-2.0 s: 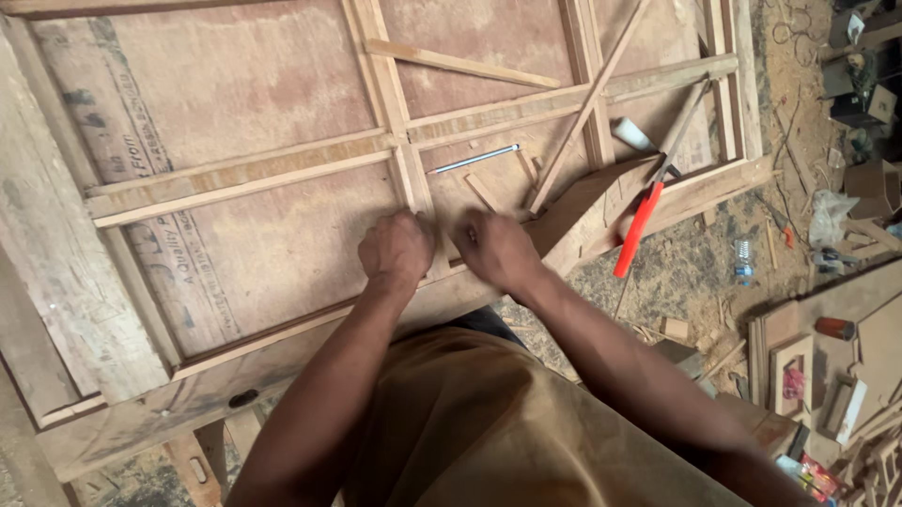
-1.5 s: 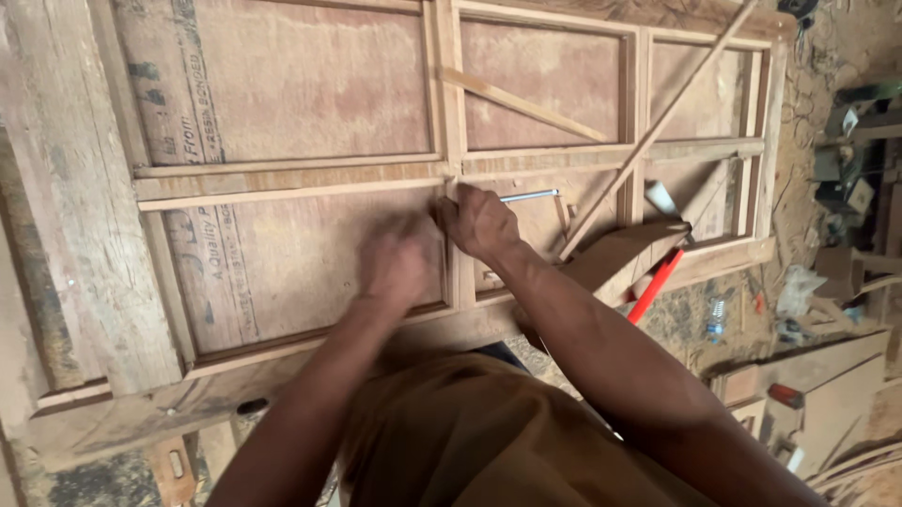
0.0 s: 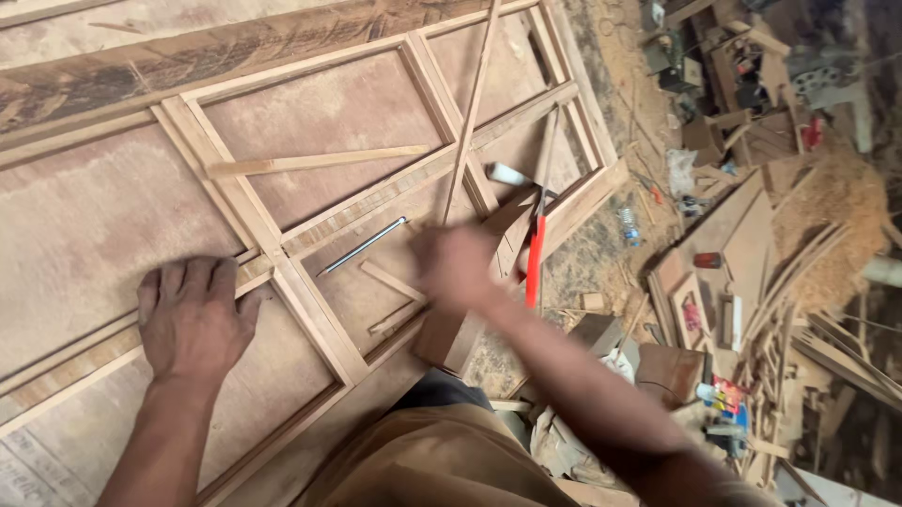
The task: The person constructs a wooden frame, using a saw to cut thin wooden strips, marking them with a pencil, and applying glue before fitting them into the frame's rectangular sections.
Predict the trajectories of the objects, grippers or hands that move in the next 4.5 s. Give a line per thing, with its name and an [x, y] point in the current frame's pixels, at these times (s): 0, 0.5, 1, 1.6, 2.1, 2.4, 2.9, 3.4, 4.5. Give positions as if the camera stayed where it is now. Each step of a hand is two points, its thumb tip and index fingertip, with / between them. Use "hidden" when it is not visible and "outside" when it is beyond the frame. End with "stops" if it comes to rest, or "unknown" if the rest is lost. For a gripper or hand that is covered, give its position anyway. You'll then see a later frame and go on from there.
chisel with white handle: [519, 180] [507, 160] [552, 73] outside outside [189, 142] [205, 94] [245, 233] [161, 304]
short wooden beading strip: [310, 327] [279, 312] [284, 303] [279, 295] [262, 301] [254, 300] [250, 303] [248, 303] [231, 316]
left hand: [253, 296]/[226, 266] [266, 283]/[244, 277] [270, 279]/[256, 273] [278, 278]/[261, 268] [272, 284]/[244, 265] [266, 278]/[241, 263] [269, 281]/[243, 267] [270, 277]/[243, 264] [265, 284]/[237, 274]
right hand: [418, 254]/[423, 256] [511, 174]/[515, 151] [562, 78]/[555, 68] outside outside [231, 179]/[208, 152] [220, 158]/[201, 136] [268, 250]/[239, 224] [228, 257]/[213, 231]

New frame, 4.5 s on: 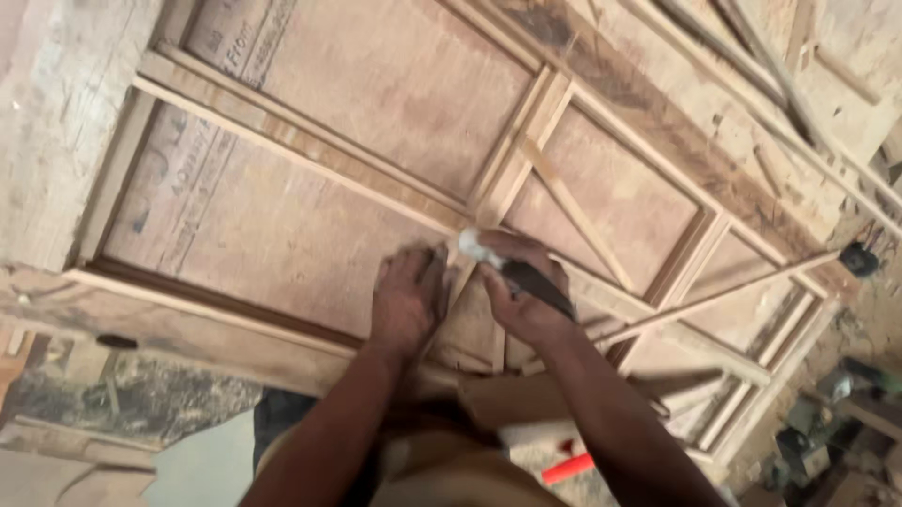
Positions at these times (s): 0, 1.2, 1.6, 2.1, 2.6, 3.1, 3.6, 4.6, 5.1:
hand saw with orange handle: [584, 463] [584, 463] [718, 404] [683, 399] [691, 401] [703, 406] [672, 407] [641, 382] [682, 465]
long thin wooden strip: [684, 310] [684, 310] [684, 310] [735, 286] [757, 282] [853, 352] [884, 368] outside outside
left hand: [453, 273]/[447, 250] [462, 259]/[471, 247] [532, 174]/[533, 168] [520, 311]/[518, 288] [511, 268]/[512, 269] [563, 301]/[567, 309] [537, 375]/[511, 324] [478, 348]/[459, 312] [443, 299]/[461, 275]
right hand: [519, 261]/[537, 243] [529, 382]/[532, 371] [561, 426]/[557, 423] [541, 406]/[552, 409] [559, 421]/[567, 412] [550, 394]/[565, 393] [568, 364]/[565, 365] [558, 336]/[556, 337] [520, 409]/[513, 404]

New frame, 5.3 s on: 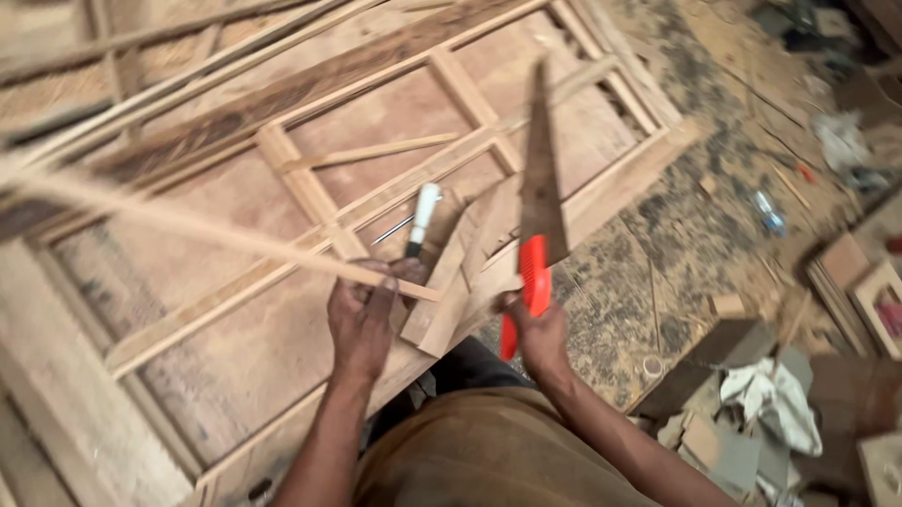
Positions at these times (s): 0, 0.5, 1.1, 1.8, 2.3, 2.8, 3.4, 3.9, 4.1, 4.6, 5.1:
hand saw with orange handle: [540, 204] [539, 194] [588, 190] [587, 210] [594, 205] [517, 308] [494, 310] [501, 312] [499, 310] [487, 324] [485, 328]
long thin wooden strip: [190, 228] [205, 286] [286, 425] [357, 485] [433, 403] [409, 383] [414, 364] [411, 360] [412, 363] [407, 359] [394, 367]
left hand: [392, 280]/[384, 262] [452, 321]/[454, 300] [491, 367]/[480, 324] [548, 408]/[531, 378] [431, 395]/[410, 412] [405, 380]/[389, 396] [407, 371]/[399, 398] [402, 369]/[391, 394] [402, 369]/[392, 397] [398, 366]/[389, 399] [464, 288]/[425, 252]
right hand: [514, 291]/[508, 294] [508, 315]/[512, 310] [564, 325]/[564, 313] [582, 296]/[578, 293] [578, 315]/[574, 300] [558, 420]/[549, 391] [527, 410]/[525, 380] [528, 405]/[526, 379] [527, 402]/[523, 379] [517, 412]/[517, 385] [511, 412]/[509, 383]

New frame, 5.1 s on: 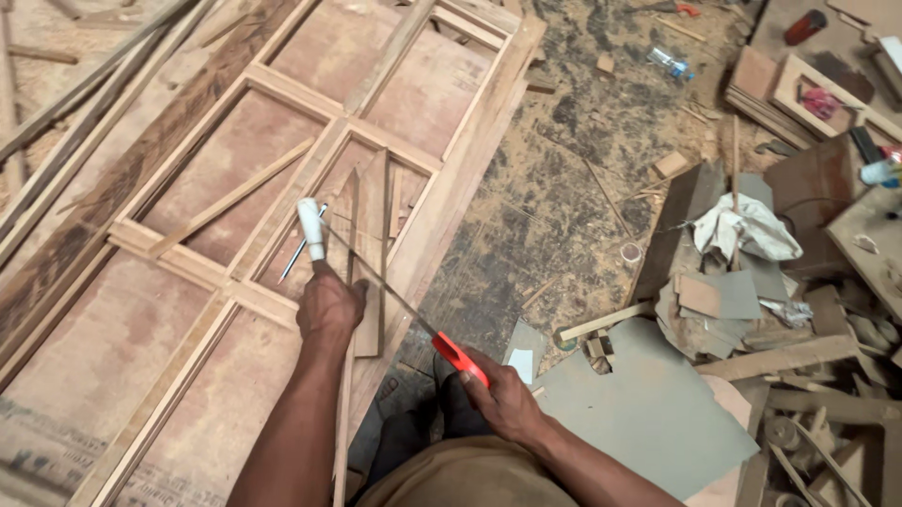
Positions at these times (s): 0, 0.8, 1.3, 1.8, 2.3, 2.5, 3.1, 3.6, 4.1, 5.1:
hand saw with orange handle: [409, 310] [412, 264] [426, 246] [460, 288] [470, 292] [388, 201] [446, 258] [457, 229] [454, 234] [401, 115]
long thin wooden strip: [345, 387] [355, 389] [381, 357] [390, 349] [392, 353] [384, 357] [385, 353] [391, 341] [391, 335] [262, 464]
wooden miter box: [361, 253] [389, 204] [415, 178] [425, 181] [421, 184] [422, 186] [421, 173] [425, 154] [422, 154] [368, 212]
left hand: [370, 283]/[319, 269] [383, 241]/[352, 232] [394, 226]/[358, 222] [398, 230]/[365, 228] [397, 235]/[365, 236] [393, 244]/[361, 245] [389, 231]/[361, 231] [390, 213]/[365, 212] [390, 205]/[362, 207] [268, 443]/[267, 446]
right hand: [465, 374]/[457, 347] [464, 340]/[462, 313] [483, 303]/[482, 276] [519, 352]/[506, 321] [533, 356]/[517, 321] [446, 276]/[440, 258] [503, 327]/[489, 294] [514, 302]/[502, 269] [510, 295]/[499, 265] [461, 181]/[459, 145]

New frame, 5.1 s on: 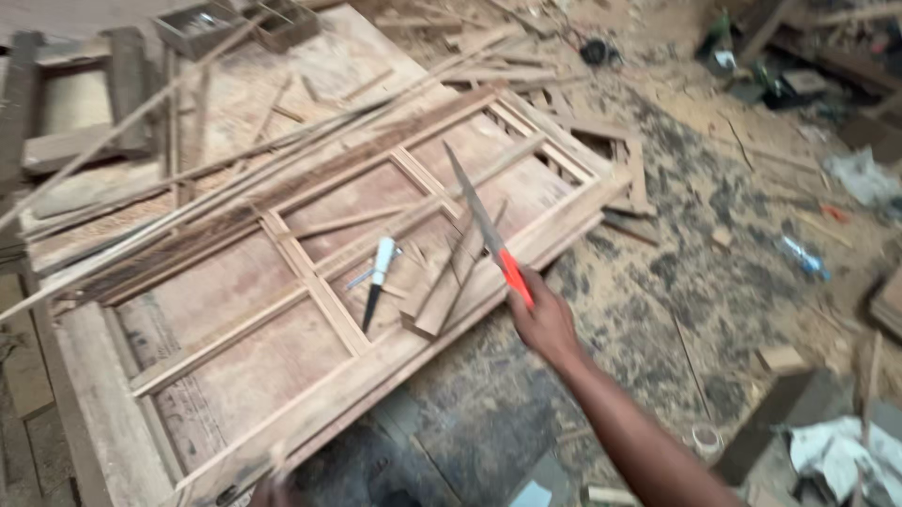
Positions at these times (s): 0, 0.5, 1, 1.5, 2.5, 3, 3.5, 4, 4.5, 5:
hand saw with orange handle: [488, 232] [332, 217] [232, 286] stops
blue and silver pencil: [365, 276] [365, 276] [382, 292] [356, 318] [279, 396] [286, 406] [272, 416] [251, 422] [252, 398] [223, 436]
long thin wooden strip: [279, 458] outside outside outside [122, 396] [146, 397] [177, 394] [174, 395] [184, 404] [180, 397]
left hand: [292, 441]/[290, 446] outside outside outside/[120, 498] [173, 440]/[164, 460] [181, 446]/[177, 454] [211, 450]/[203, 471] [216, 444]/[207, 468] [218, 456]/[211, 472] [214, 454]/[211, 467]
right hand: [511, 291]/[520, 265] [389, 252]/[392, 244] [396, 301]/[399, 297] [275, 323]/[267, 325] [288, 384]/[278, 399] [292, 444]/[299, 399] [239, 431]/[240, 429] [221, 434]/[217, 431] [228, 403]/[224, 407] [232, 442]/[213, 426]

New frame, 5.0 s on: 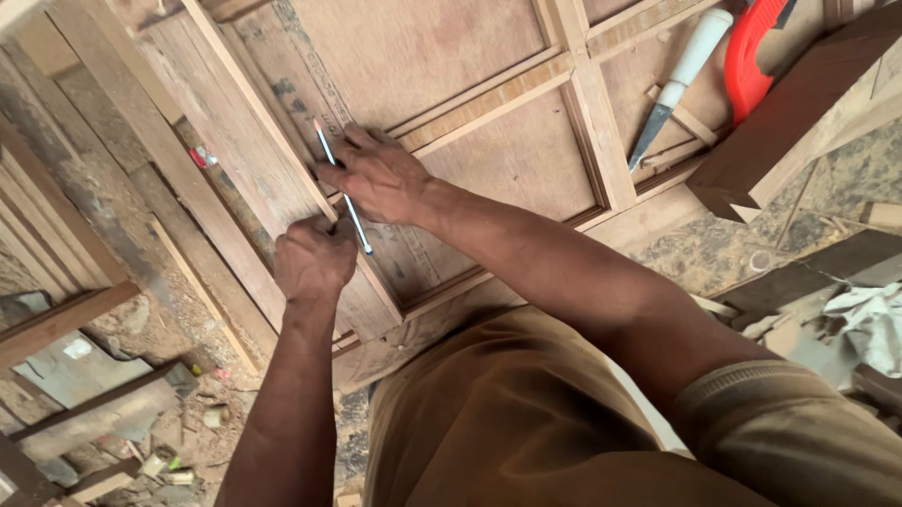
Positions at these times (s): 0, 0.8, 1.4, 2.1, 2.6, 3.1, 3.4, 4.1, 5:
hand saw with orange handle: [757, 25] [757, 25] [757, 25] [757, 25] [757, 25] [757, 25] [757, 25] outside [665, 347]
blue and silver pencil: [344, 190] [429, 189] [410, 211] [408, 215] [459, 170] stops
long thin wooden strip: [271, 120] [269, 127] [272, 130] [269, 129] [222, 48] outside outside outside [359, 250]
left hand: [346, 219]/[337, 230] [348, 226]/[339, 246] [353, 226]/[342, 257] [350, 230]/[336, 262] [323, 219]/[313, 229] [474, 192]/[466, 183] [623, 192]/[607, 177] [727, 223]/[694, 207] [387, 329]/[367, 329]
right hand: [355, 199]/[323, 172] [396, 177]/[369, 190] [364, 212]/[364, 214] [361, 211]/[361, 213] [428, 209]/[431, 217] [757, 188]/[745, 175] [865, 107]/[896, 50] outside [736, 245]/[728, 230]

